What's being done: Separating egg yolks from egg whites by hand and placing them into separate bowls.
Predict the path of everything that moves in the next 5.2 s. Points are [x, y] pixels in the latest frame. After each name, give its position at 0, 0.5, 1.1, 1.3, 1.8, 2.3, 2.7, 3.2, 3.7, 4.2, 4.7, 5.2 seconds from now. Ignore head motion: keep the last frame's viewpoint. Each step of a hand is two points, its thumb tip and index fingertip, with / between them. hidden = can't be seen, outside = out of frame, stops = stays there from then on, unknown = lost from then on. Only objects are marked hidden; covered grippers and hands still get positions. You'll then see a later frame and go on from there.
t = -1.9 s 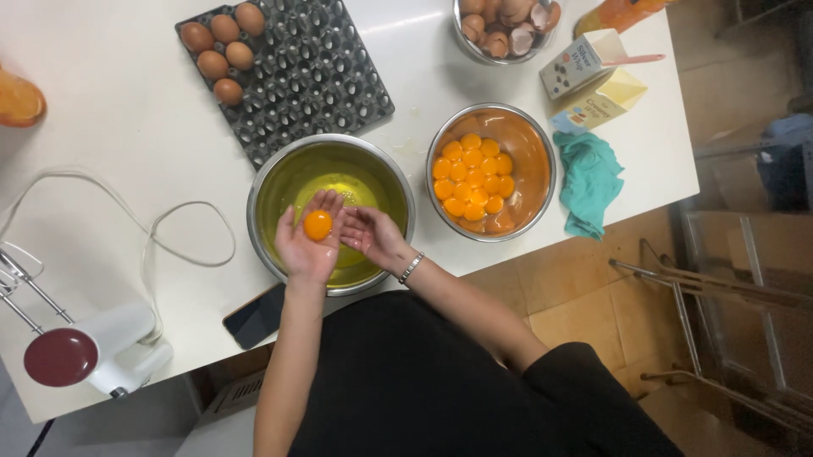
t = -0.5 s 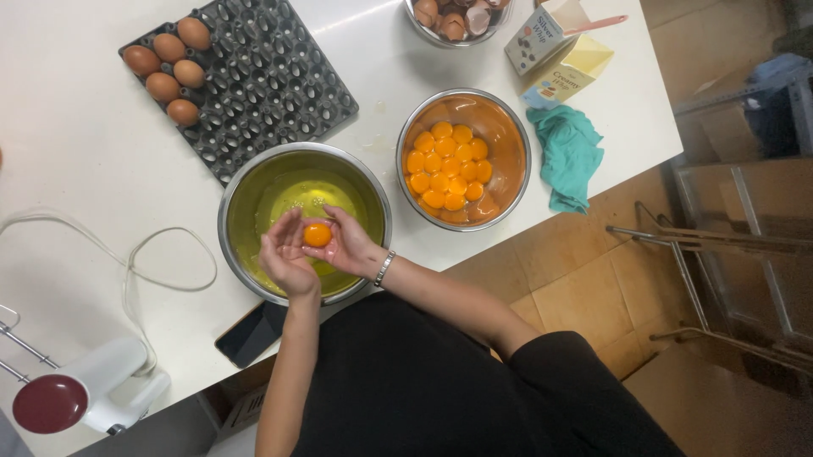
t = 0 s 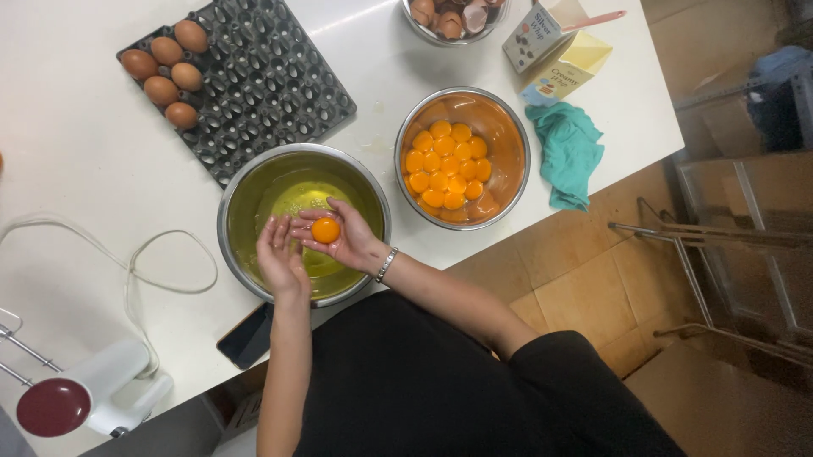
orange egg yolk: [325, 230] [317, 233] [311, 237] [311, 237] [300, 247] [282, 247] [291, 242] [295, 242] [306, 239] [321, 237] [329, 235] [332, 232]
left hand: [261, 232]/[274, 213] [276, 234]/[293, 223] [278, 234]/[293, 229] [274, 236]/[296, 221] [274, 236]/[294, 220] [251, 233]/[272, 221] [250, 227]/[276, 212] [256, 226]/[282, 211] [259, 227]/[288, 208] [256, 227]/[288, 207] [239, 229]/[264, 205] [240, 228]/[262, 204]
right hand: [331, 198]/[300, 213] [322, 201]/[296, 216] [315, 208]/[294, 220] [314, 208]/[293, 222] [298, 231]/[289, 226] [313, 215]/[303, 199] [316, 210]/[302, 217] [322, 208]/[311, 217] [325, 208]/[312, 221] [325, 208]/[309, 218] [329, 206]/[304, 221] [330, 203]/[305, 219]

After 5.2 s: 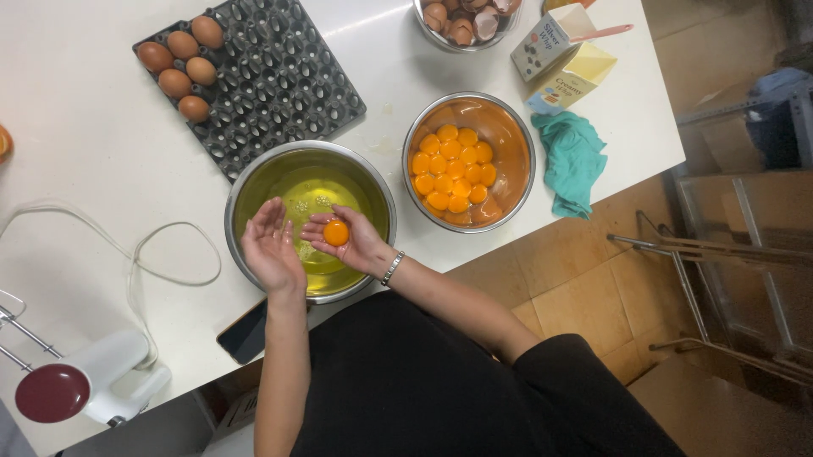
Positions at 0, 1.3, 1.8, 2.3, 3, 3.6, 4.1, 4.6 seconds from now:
orange egg yolk: [337, 232] [305, 230] [307, 229] [313, 226] [327, 212] [345, 201] [349, 200] [334, 215]
left hand: [248, 224]/[270, 202] [260, 221]/[289, 196] [257, 222]/[287, 191] [267, 218]/[299, 190] [258, 221]/[301, 187] [243, 228]/[279, 185] [270, 220]/[289, 191] [296, 200]/[335, 189]
right hand: [336, 204]/[310, 218] [344, 192]/[325, 197] [342, 192]/[324, 187] [347, 188]/[325, 189] [344, 196]/[319, 208] [355, 174]/[327, 180] [364, 174]/[338, 179] [343, 189]/[319, 200]

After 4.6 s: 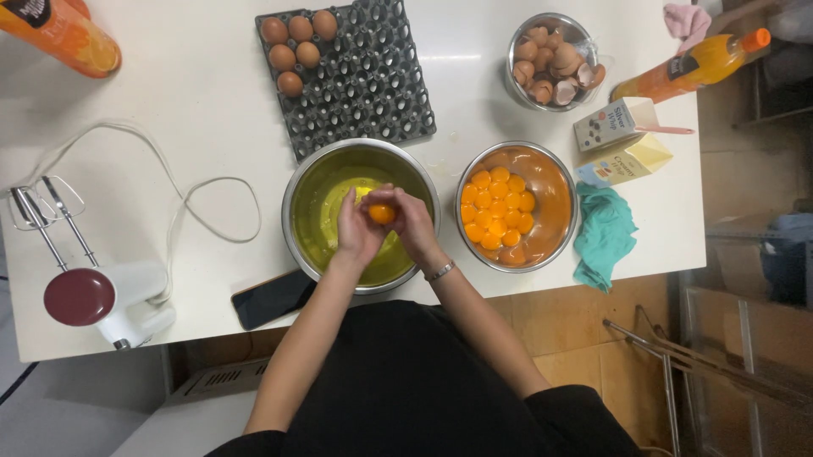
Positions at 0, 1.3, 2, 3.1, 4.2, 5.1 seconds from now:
orange egg yolk: [381, 212] [366, 218] [360, 223] [385, 220] [390, 215] [364, 207]
left hand: [349, 189]/[387, 189] [331, 191]/[367, 179] [335, 193]/[377, 186] [299, 190]/[330, 177] [370, 189]/[387, 198] [335, 180]/[371, 172]
right hand: [400, 190]/[373, 194] [405, 196]/[382, 197] [401, 201]/[388, 211] [400, 196]/[373, 197] [403, 195]/[380, 198] [408, 196]/[392, 197]

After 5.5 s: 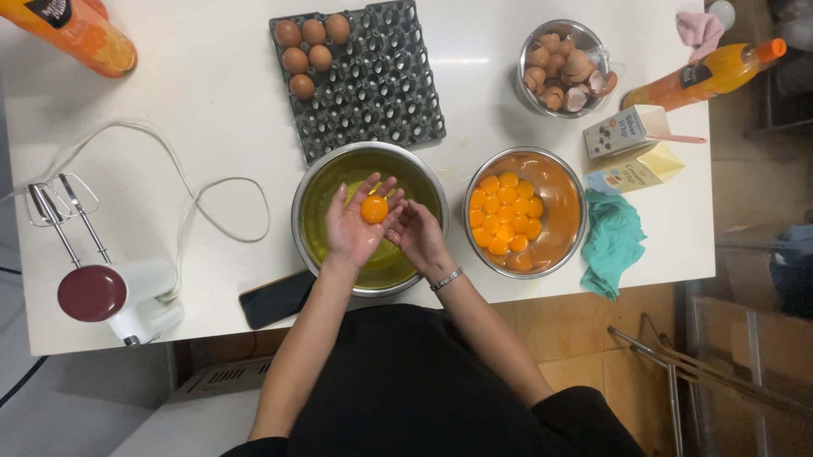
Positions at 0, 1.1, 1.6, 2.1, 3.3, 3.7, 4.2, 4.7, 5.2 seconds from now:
orange egg yolk: [375, 208] [380, 224] [396, 219] [405, 217] [374, 224] [372, 218] [371, 217] [375, 217] [371, 211]
left hand: [342, 184]/[378, 176] [345, 190]/[385, 179] [321, 181]/[362, 164] [323, 188]/[347, 171] [346, 199]/[382, 191] [336, 194]/[373, 178] [338, 190]/[378, 176] [342, 194]/[386, 186] [344, 186]/[383, 178]
right hand: [412, 200]/[399, 204] [406, 199]/[386, 198] [411, 197]/[388, 196] [423, 193]/[400, 192] [431, 193]/[409, 179] [429, 192]/[403, 186] [415, 199]/[397, 202] [410, 200]/[392, 203] [409, 191]/[395, 192]

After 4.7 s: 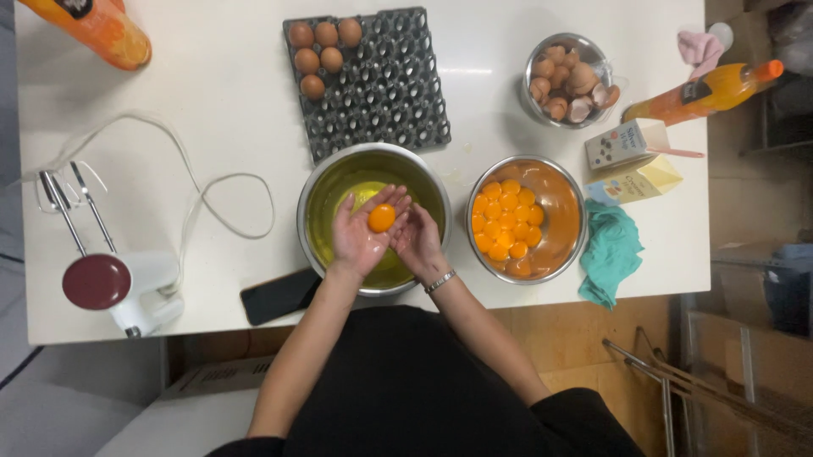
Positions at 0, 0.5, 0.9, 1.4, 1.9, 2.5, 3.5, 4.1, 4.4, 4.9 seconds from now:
orange egg yolk: [381, 217] [377, 212] [377, 220] [392, 221] [392, 227] [403, 226] [415, 216] [419, 218] [409, 217] [381, 218]
left hand: [350, 193]/[393, 187] [352, 185]/[391, 179] [351, 190]/[389, 181] [343, 189]/[381, 176] [345, 182]/[371, 179] [329, 182]/[351, 177] [347, 193]/[360, 189] [321, 197]/[349, 186] [348, 199]/[379, 193] [357, 192]/[390, 190]
right hand: [416, 202]/[397, 204] [415, 193]/[401, 193] [414, 194]/[389, 192] [411, 198]/[390, 198] [408, 205]/[383, 204] [415, 205]/[394, 206] [429, 197]/[407, 193] [433, 199]/[412, 194] [425, 195]/[400, 195] [439, 201]/[415, 190]

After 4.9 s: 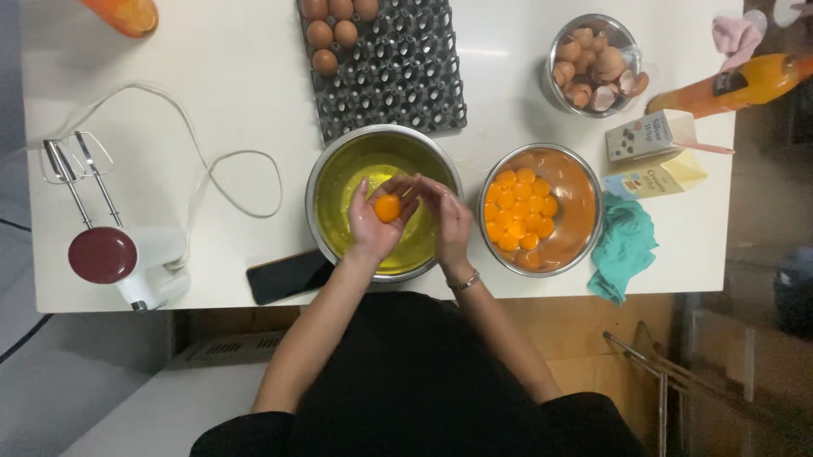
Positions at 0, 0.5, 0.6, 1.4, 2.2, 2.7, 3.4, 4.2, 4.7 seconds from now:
orange egg yolk: [387, 207] [372, 201] [372, 200] [363, 205] [485, 221] hidden hidden hidden hidden
left hand: [363, 180]/[398, 179] [328, 173]/[371, 155] [329, 173]/[370, 154] [326, 177]/[362, 162] [484, 199]/[495, 206] [503, 204]/[508, 210] [359, 208]/[363, 193] [383, 218]/[383, 211] [382, 216]/[392, 213]
right hand: [448, 193]/[424, 180] [428, 193]/[401, 183] [441, 187]/[404, 178] [446, 182]/[411, 165] [411, 197]/[380, 197] [411, 198]/[382, 197] [431, 174]/[395, 163] [391, 253]/[376, 228] [391, 250]/[378, 216]

